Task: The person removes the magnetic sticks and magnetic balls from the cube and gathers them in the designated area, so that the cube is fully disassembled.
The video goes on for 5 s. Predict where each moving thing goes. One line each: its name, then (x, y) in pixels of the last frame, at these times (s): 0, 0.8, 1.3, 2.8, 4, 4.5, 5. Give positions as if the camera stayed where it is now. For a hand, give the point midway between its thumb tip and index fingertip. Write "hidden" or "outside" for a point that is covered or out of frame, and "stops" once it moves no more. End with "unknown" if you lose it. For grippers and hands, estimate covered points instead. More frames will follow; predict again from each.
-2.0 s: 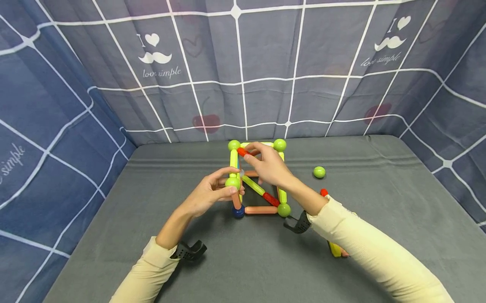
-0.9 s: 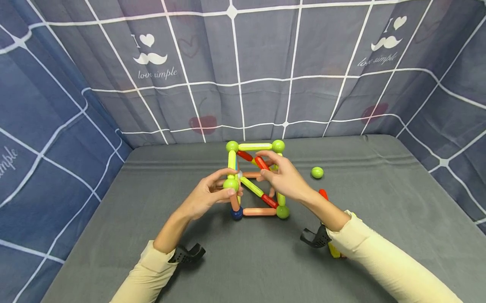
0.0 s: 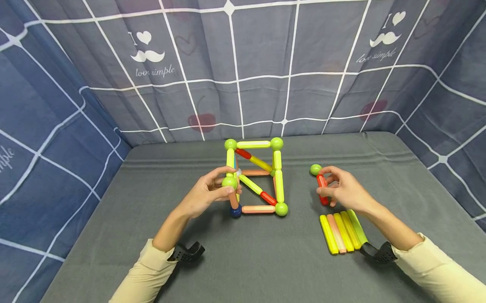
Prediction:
short red stick: (322, 183) (329, 192) (329, 194) hidden hidden (329, 195) (329, 195)
short lime green stick: (277, 160) (277, 160) (277, 160) (277, 159) (287, 157) (322, 173) (336, 190)
right hand: (317, 184) (326, 194) (325, 193) (272, 162) (282, 158) (318, 175) (332, 192)

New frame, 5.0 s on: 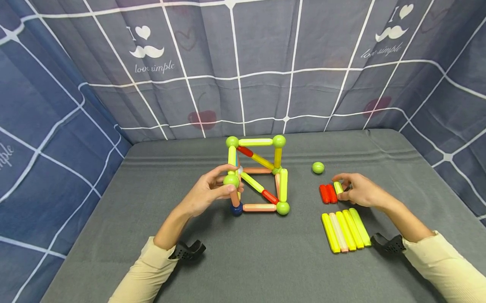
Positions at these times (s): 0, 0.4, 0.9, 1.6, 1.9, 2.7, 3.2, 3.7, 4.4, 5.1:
long lime green stick: (284, 185) (284, 185) (284, 185) (282, 184) (283, 183) (343, 200) (369, 222) (368, 227) (367, 222) (367, 222)
green magnetic ball: (231, 182) (231, 181) (231, 182) (231, 182) (231, 182) (231, 182) (232, 181) (232, 182) (232, 182) (243, 195)
long peach stick: (235, 199) (235, 199) (235, 199) (235, 199) (235, 199) (235, 199) (235, 199) (235, 199) (235, 199) (245, 213)
long lime green stick: (232, 159) (232, 159) (232, 159) (232, 159) (232, 159) (232, 159) (232, 159) (232, 159) (232, 159) (235, 170)
left hand: (235, 179) (235, 180) (235, 180) (235, 179) (235, 179) (235, 179) (236, 180) (236, 180) (236, 179) (245, 194)
right hand: (335, 190) (334, 188) (310, 181) (279, 195) (280, 191) (339, 194) (363, 215) (364, 215) (365, 211) (290, 211)

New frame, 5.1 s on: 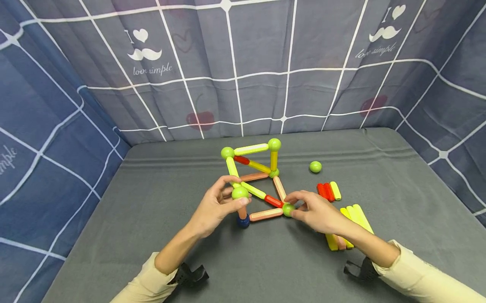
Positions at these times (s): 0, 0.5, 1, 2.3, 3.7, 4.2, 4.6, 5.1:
magnetic stick cube: (256, 183) (256, 185) (256, 185) (246, 191) stops
green magnetic ball: (240, 194) (240, 197) (240, 197) (274, 191) (285, 180) (328, 161) (332, 162) (326, 165)
long peach stick: (242, 212) (242, 213) (242, 213) (274, 207) (278, 201) stops
long lime green stick: (232, 170) (233, 175) (232, 176) (245, 194) (251, 195) stops
left hand: (242, 193) (230, 171) (229, 167) (222, 191) (226, 196) stops
right hand: (287, 210) (285, 211) (285, 210) (272, 173) (278, 184) (324, 161) (331, 162) (324, 166)

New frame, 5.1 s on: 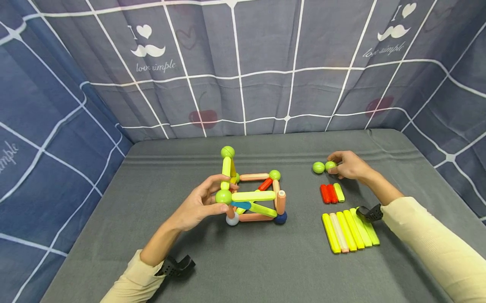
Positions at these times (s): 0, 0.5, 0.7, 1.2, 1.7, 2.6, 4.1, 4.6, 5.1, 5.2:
long peach stick: (281, 203) (281, 203) (281, 203) (281, 202) (282, 199) (325, 208) (376, 225) stops
right hand: (328, 167) (331, 163) (323, 168) (277, 207) (278, 210) (321, 201) (371, 214) (323, 200) (264, 200) (262, 200)

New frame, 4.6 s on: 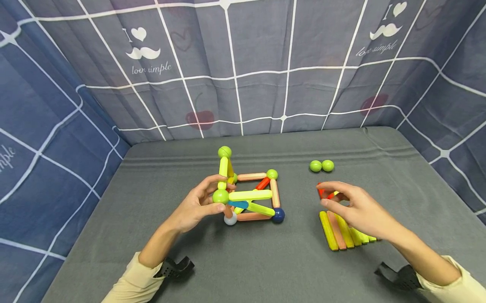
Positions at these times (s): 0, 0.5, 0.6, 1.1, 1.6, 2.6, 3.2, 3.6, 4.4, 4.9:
long lime green stick: (251, 195) (250, 195) (250, 196) (251, 196) (251, 196) (285, 198) (328, 194) (352, 208) (378, 217) (379, 219)
right hand: (318, 198) (260, 198) (258, 198) (258, 198) (259, 198) (292, 192) (333, 178) (348, 189) (370, 201) (373, 202)

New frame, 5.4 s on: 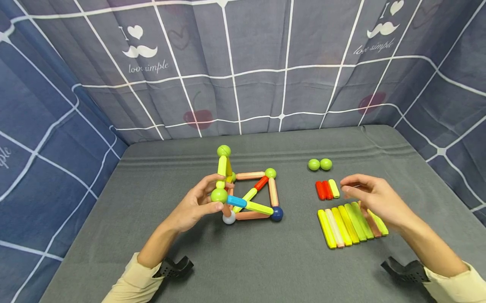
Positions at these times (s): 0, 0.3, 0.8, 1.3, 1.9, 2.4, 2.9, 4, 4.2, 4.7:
short blue stick: (237, 201) (237, 201) (235, 200) (235, 200) (236, 195) (243, 187) (264, 180) (342, 187) (341, 187) (342, 192)
right hand: (340, 189) (283, 200) (234, 205) (226, 203) (231, 199) (237, 188) (259, 182) (339, 183) (340, 184) (331, 178)

